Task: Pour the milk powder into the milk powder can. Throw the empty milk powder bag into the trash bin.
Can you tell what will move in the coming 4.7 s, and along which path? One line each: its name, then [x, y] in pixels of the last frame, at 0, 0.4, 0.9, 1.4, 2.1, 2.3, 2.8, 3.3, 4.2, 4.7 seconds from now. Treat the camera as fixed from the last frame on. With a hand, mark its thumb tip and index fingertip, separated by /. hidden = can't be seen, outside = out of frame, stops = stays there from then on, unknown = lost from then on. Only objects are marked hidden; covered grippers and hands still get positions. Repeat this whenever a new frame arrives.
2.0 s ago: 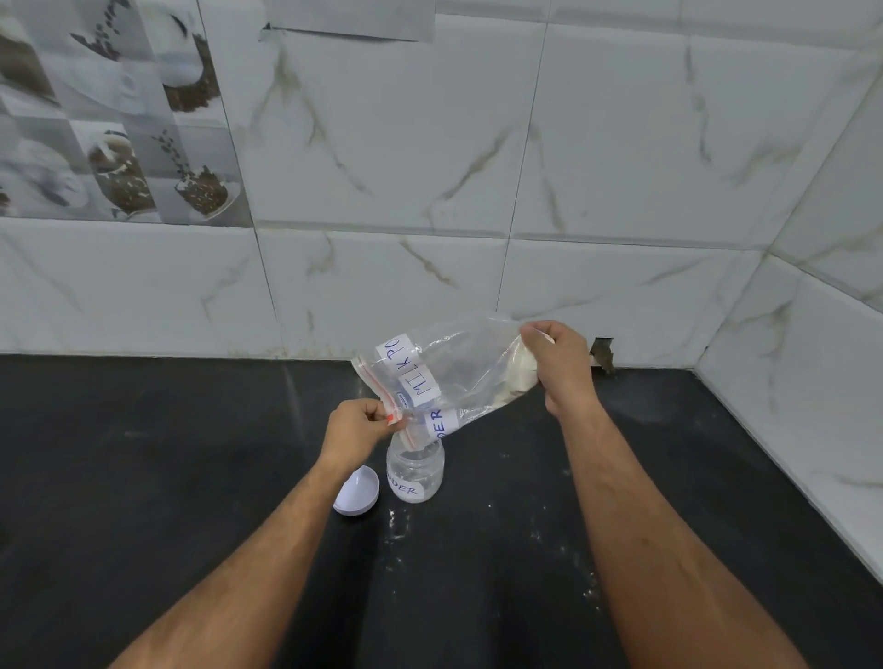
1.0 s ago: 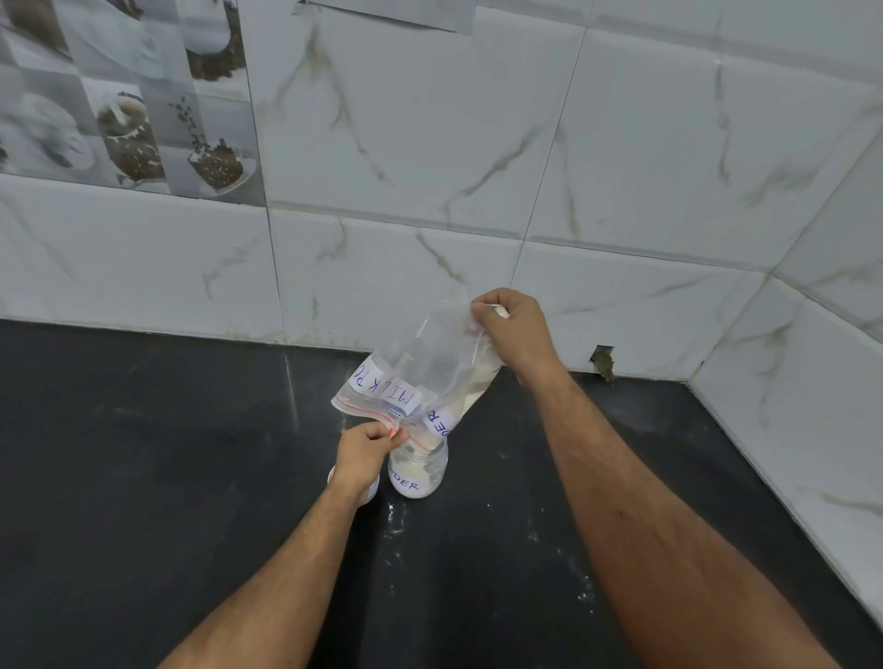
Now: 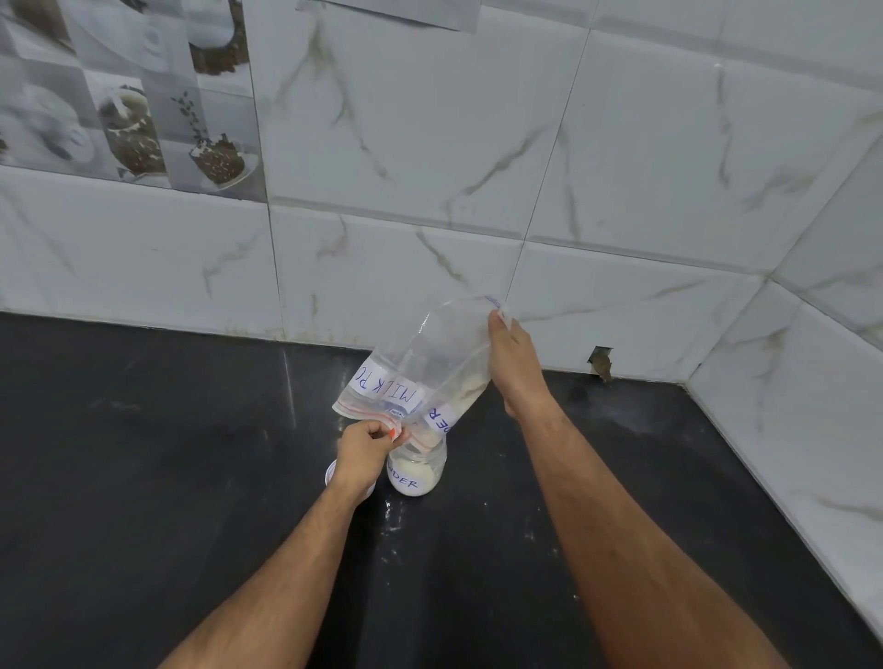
clear zip bag labelled milk powder: [424, 372] [418, 373] [421, 376] [410, 367] [410, 358] [410, 360] [415, 365] [443, 361] [537, 385] [575, 399]
left hand: [406, 436]/[402, 445] [407, 436]/[398, 448] [406, 437]/[395, 449] [404, 433]/[402, 433] [408, 426]/[407, 424] [407, 427]/[407, 422] [409, 426]/[408, 419] [416, 419]/[410, 407] [482, 375]/[479, 377] [500, 387]/[500, 386]
right hand: [494, 314]/[472, 315] [478, 309]/[461, 310] [491, 340]/[468, 343] [446, 372]/[459, 363] [420, 397]/[424, 377] [417, 403]/[413, 381] [428, 401]/[418, 384] [468, 391]/[461, 387] [563, 405]/[552, 406] [628, 396]/[591, 414]

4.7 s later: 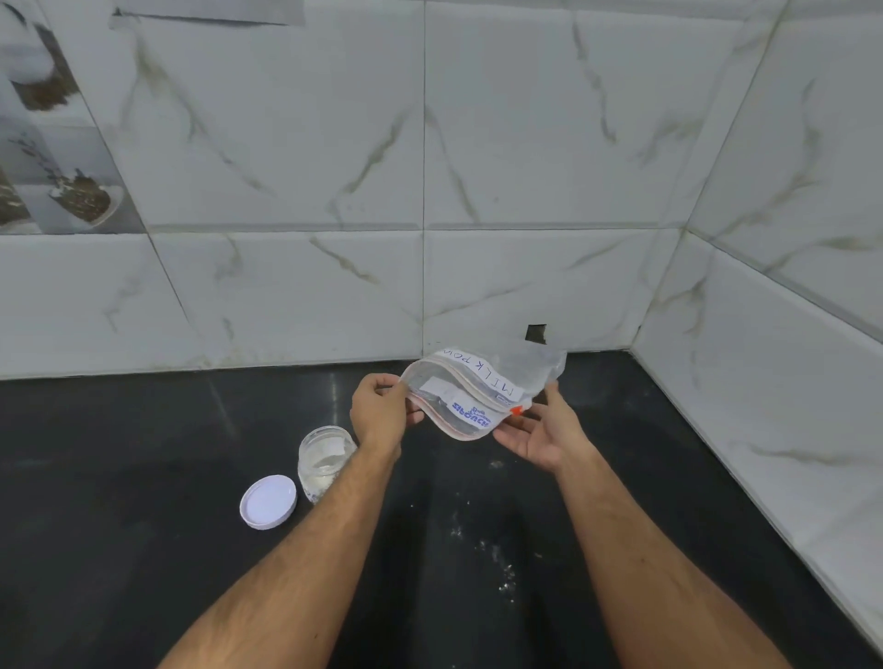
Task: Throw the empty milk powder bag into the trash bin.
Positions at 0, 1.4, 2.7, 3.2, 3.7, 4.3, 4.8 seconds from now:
clear zip bag labelled milk powder: [483, 386] [495, 442] [492, 448] [502, 451] [492, 445] [483, 459] [489, 452]
left hand: [402, 385]/[401, 385] [452, 405]/[448, 406] [423, 443]/[429, 440] [462, 479]/[454, 458] [441, 468]/[439, 480] [435, 457]/[411, 466] [439, 451]/[443, 449]
right hand: [536, 374]/[507, 398] [550, 387]/[551, 401] [543, 449]/[566, 436] [559, 467]/[549, 445] [561, 461]/[557, 464] [534, 447]/[542, 450] [536, 442]/[532, 444]

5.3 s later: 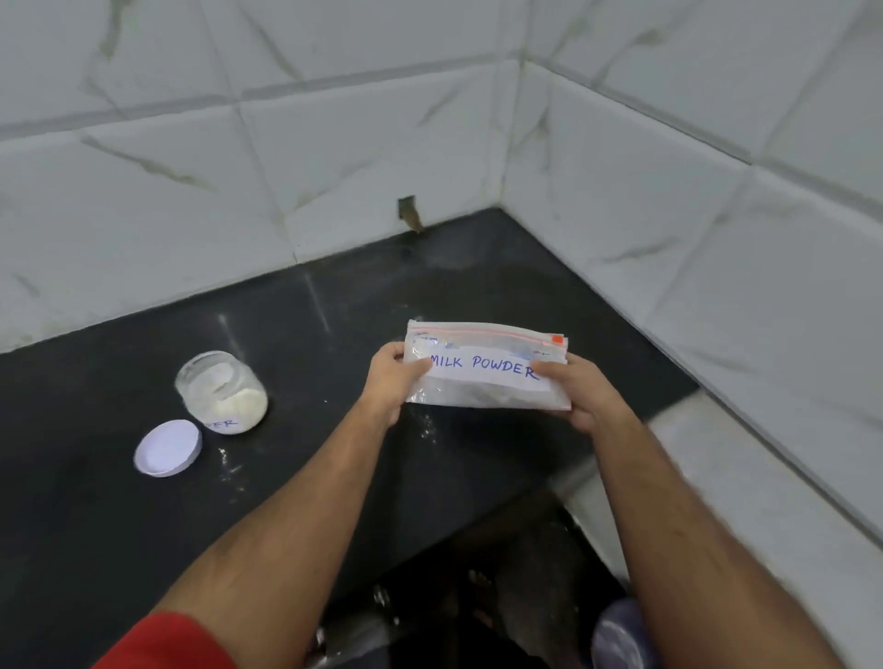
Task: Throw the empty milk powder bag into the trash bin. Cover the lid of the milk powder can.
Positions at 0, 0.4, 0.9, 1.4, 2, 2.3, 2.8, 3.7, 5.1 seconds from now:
clear zip bag labelled milk powder: [487, 367] [691, 501] [774, 660] outside outside outside outside hidden hidden
left hand: [427, 363]/[420, 352] [597, 448]/[582, 437] [738, 649]/[694, 633] outside outside outside/[630, 661] [652, 605]/[610, 545] [269, 474]/[239, 428] [202, 454]/[156, 411]
right hand: [526, 373]/[527, 359] [759, 529]/[744, 508] outside outside outside outside [672, 572]/[689, 535] [339, 463]/[358, 405] [203, 426]/[233, 374]

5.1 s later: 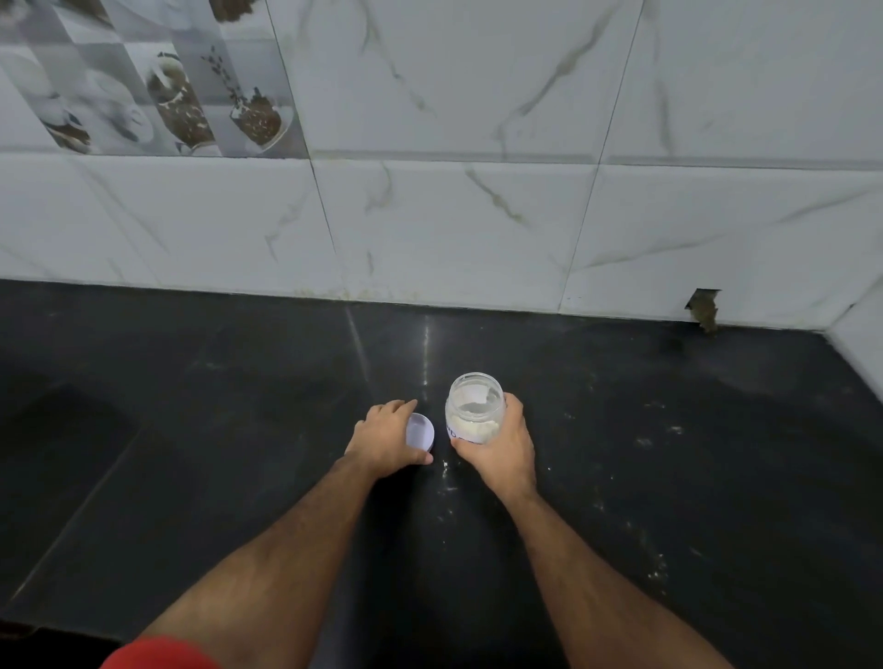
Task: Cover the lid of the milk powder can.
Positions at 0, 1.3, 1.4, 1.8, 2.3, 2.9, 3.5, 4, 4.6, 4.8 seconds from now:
clear labelled jar: [475, 410] [522, 413] [521, 411] [525, 399] [535, 381] [509, 394] [518, 386] [519, 380] [528, 388] [526, 395]
round white jar lid: [414, 433] [518, 362] [518, 364] [526, 344] [518, 346] [508, 348] [517, 339] [526, 339] [537, 340] [535, 347]
left hand: [431, 458]/[410, 399] [531, 366]/[528, 352] [537, 361]/[536, 370] [555, 331]/[542, 362] [560, 317]/[556, 347] [527, 326]/[548, 340] [521, 327]/[519, 316] [549, 320]/[526, 342] [563, 340]/[551, 327] [561, 351]/[553, 340]
right hand: [449, 439]/[490, 405] [502, 438]/[534, 390] [500, 433]/[530, 385] [508, 414]/[533, 376] [506, 406]/[568, 351] [485, 411]/[524, 369] [496, 398]/[522, 364] [487, 404]/[541, 349] [493, 402]/[548, 348] [490, 406]/[547, 352]

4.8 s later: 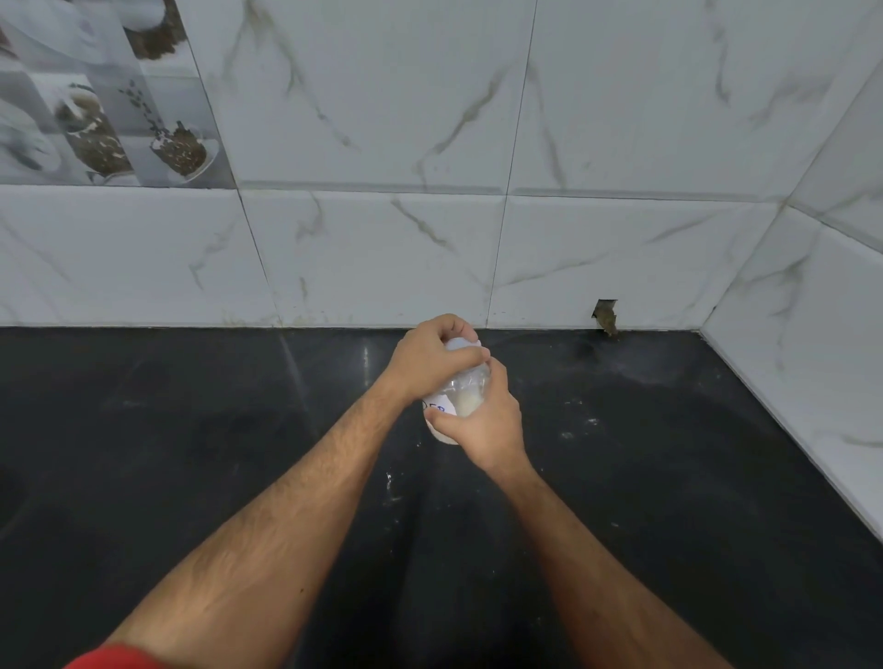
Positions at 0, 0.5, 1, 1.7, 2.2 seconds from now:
clear labelled jar: [457, 396] [479, 417] [496, 406] [493, 373] [497, 378]
round white jar lid: [459, 350] [478, 372] [487, 369] [490, 349] [498, 354]
left hand: [483, 352]/[476, 345] [440, 350]/[472, 379] [467, 384]/[472, 380] [485, 368]/[470, 351] [477, 373]/[464, 354]
right hand: [424, 408]/[473, 356] [464, 433]/[492, 389] [520, 400]/[513, 390] [508, 373]/[497, 348] [530, 375]/[527, 353]

